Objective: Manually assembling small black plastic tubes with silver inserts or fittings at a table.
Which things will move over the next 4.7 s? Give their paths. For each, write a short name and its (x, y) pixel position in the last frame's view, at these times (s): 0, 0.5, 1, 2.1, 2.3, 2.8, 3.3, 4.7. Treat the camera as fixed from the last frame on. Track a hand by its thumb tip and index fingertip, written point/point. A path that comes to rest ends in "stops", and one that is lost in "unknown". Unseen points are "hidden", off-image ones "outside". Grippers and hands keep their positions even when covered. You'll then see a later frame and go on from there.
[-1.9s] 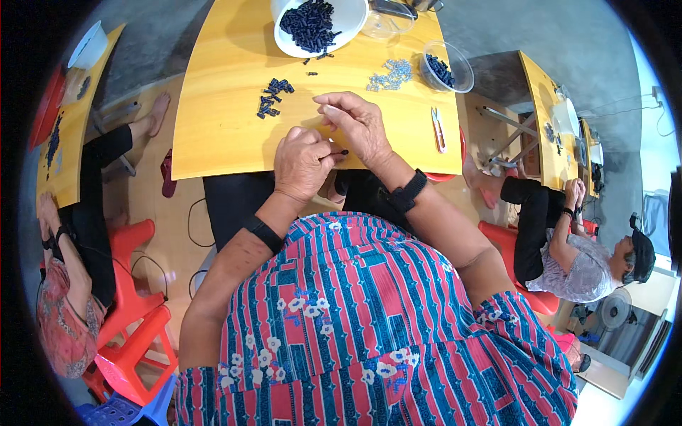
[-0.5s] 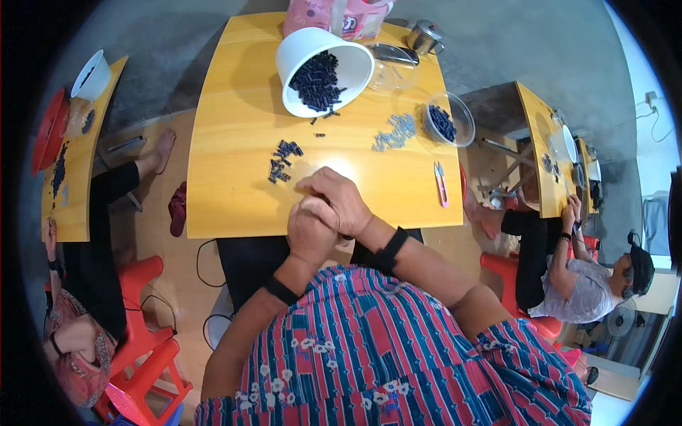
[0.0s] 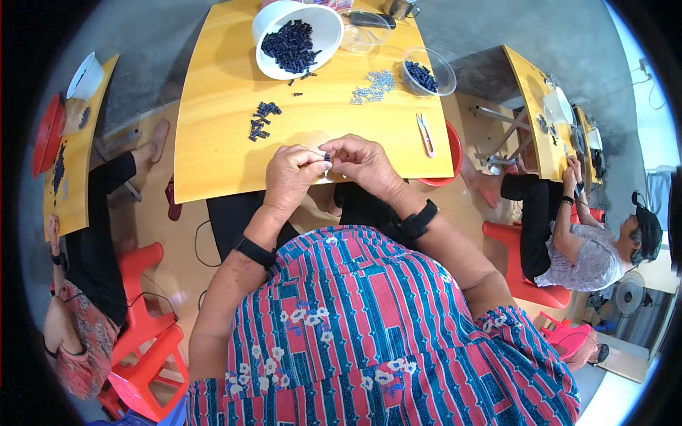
few black plastic tubes: (306, 76) (306, 76) (306, 76) (308, 82) (311, 82) (299, 93) (278, 109) hidden
left hand: (325, 167)/(323, 164) (318, 161)/(313, 165) (304, 167)/(307, 163) (304, 166)/(302, 161) stops
right hand: (331, 167)/(322, 152) (320, 174)/(318, 153) (427, 74)/(431, 60) (323, 90)/(314, 79) (321, 91)/(312, 78) (306, 99)/(296, 84) (286, 114)/(278, 104) (346, 103)/(340, 82)

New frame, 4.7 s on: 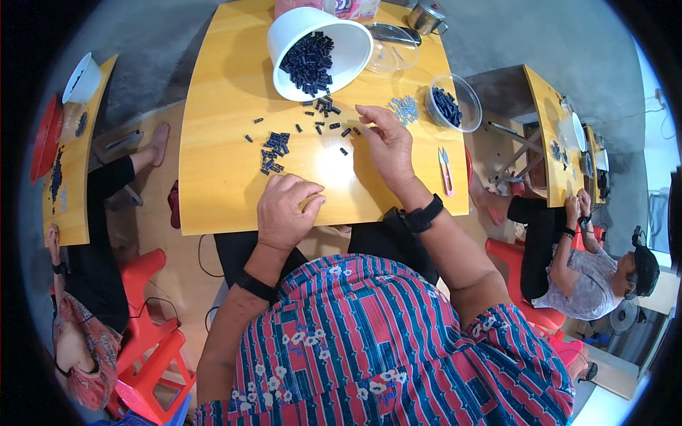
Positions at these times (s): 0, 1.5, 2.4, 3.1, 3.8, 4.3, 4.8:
black plastic tube: hidden (359, 145) (352, 182) (340, 198) (338, 187) (339, 192) (340, 193)
right hand: (364, 132)/(359, 110) (363, 148)/(362, 147) (357, 182)/(357, 170) (346, 200)/(344, 180) (368, 164)/(367, 160) (377, 154)/(376, 151) (386, 139)/(384, 135)

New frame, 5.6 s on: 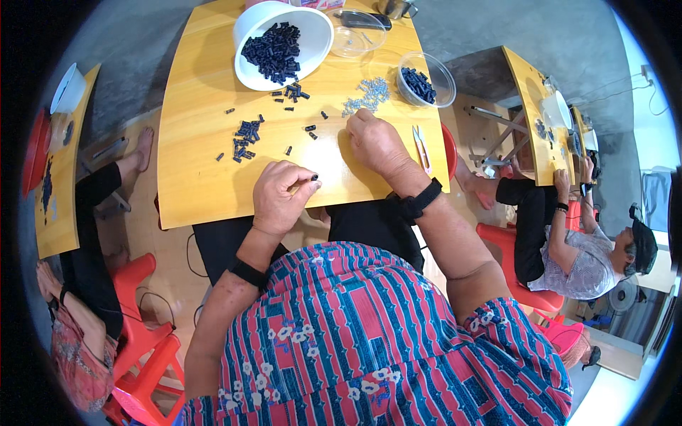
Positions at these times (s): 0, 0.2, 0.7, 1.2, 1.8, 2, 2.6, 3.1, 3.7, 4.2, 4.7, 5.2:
black plastic tube: (314, 178) (313, 176) (313, 174) (315, 172) (315, 172) (315, 172) (310, 198) (316, 216) (320, 219) (310, 186) (312, 188) (316, 209)
short black plastic fitting: (324, 115) (324, 115) (324, 115) (324, 115) (324, 115) (324, 115) (324, 115) (324, 115) (324, 115) (324, 115) (327, 147) (332, 184)
small silver insert: hidden hidden (319, 162) (315, 169) (316, 171) (316, 171) (310, 197) hidden hidden (314, 187) (316, 189) (321, 210)
left hand: (316, 185)/(309, 181) (315, 183)/(308, 179) (314, 181)/(308, 178) (314, 181)/(308, 179) (315, 181)/(308, 179) (314, 182)/(308, 181) (316, 204)/(316, 205) (315, 224)/(318, 220) (317, 220)/(320, 219) (308, 193)/(311, 188) (309, 196)/(310, 191) (314, 215)/(317, 209)
right hand: (350, 133)/(354, 131) (351, 138)/(354, 136) (326, 165)/(320, 161) (320, 167)/(313, 168) (320, 168)/(313, 168) (319, 170)/(315, 169) (314, 209)/(308, 193) (321, 222)/(313, 215) (321, 227)/(322, 218) (337, 126)/(331, 114) (330, 119)/(320, 109) (335, 181)/(326, 167)

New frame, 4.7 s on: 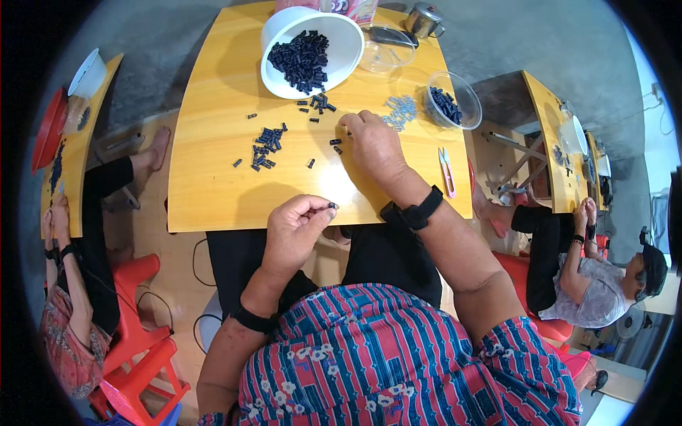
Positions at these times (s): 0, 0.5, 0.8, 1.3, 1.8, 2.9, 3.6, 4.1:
black plastic tube: (332, 206) (337, 227) (339, 246) (345, 258) (345, 259) hidden (332, 247) (338, 224)
short black plastic fitting: (352, 162) (355, 202) (355, 236) (351, 261) (348, 261) hidden hidden hidden
small silver insert: (337, 207) (342, 229) (343, 248) hidden hidden hidden hidden hidden
left hand: (328, 214)/(330, 209) (334, 233)/(337, 228) (333, 254)/(334, 250) (341, 264)/(340, 258) (340, 262)/(336, 260) (342, 264)/(344, 263) (330, 252)/(335, 251) (335, 229)/(336, 224)
right hand: (355, 135)/(346, 123) (359, 199)/(351, 183) (360, 229)/(354, 212) (355, 250)/(343, 242) (354, 251)/(342, 250) (350, 273)/(330, 273) (336, 259)/(333, 243) (342, 233)/(341, 222)

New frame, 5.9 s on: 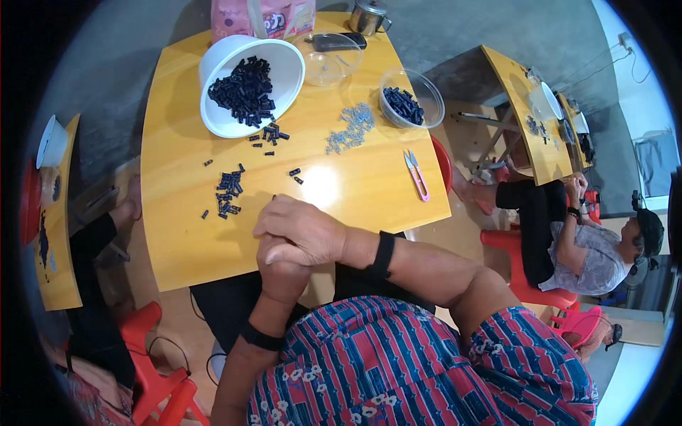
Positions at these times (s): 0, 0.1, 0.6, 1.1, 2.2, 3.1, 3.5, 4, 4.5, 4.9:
black plastic tube: hidden hidden hidden hidden hidden (308, 222) (329, 203) hidden hidden hidden
left hand: (310, 238)/(297, 215) (316, 240)/(305, 219) (313, 238)/(304, 219) (313, 237)/(298, 214) (311, 234)/(299, 214) (306, 230)/(307, 226) (303, 231)/(304, 222) (292, 240)/(296, 230) stops
right hand: (267, 264)/(264, 236) (268, 260)/(264, 234) (264, 236)/(265, 224) (261, 240)/(264, 227) (260, 265)/(263, 232) (316, 235)/(305, 220) (329, 212)/(326, 191) (370, 121)/(368, 107) (305, 164)/(299, 164) (305, 165)/(303, 158)

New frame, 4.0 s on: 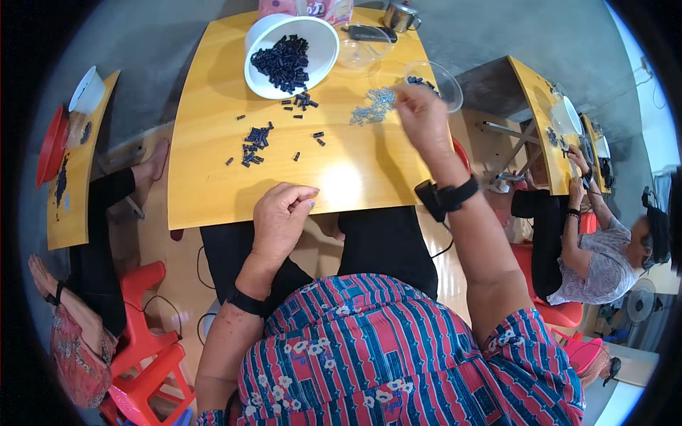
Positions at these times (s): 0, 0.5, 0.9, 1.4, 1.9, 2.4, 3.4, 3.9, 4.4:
black plastic tube: (318, 134) (318, 134) (320, 136) (327, 155) (311, 186) (316, 179) hidden hidden (315, 179)
left hand: (307, 202)/(312, 193) (307, 204)/(312, 195) (309, 203)/(313, 196) (307, 194)/(306, 178) (307, 191)/(306, 181) (313, 185)/(314, 180) unknown
right hand: (394, 102)/(393, 90) (329, 135)/(323, 134) (329, 137)/(328, 130) (334, 159)/(331, 157) (317, 186)/(313, 186) (346, 160)/(345, 156) (370, 132)/(368, 125) (367, 134)/(368, 130) (367, 131)/(363, 125)

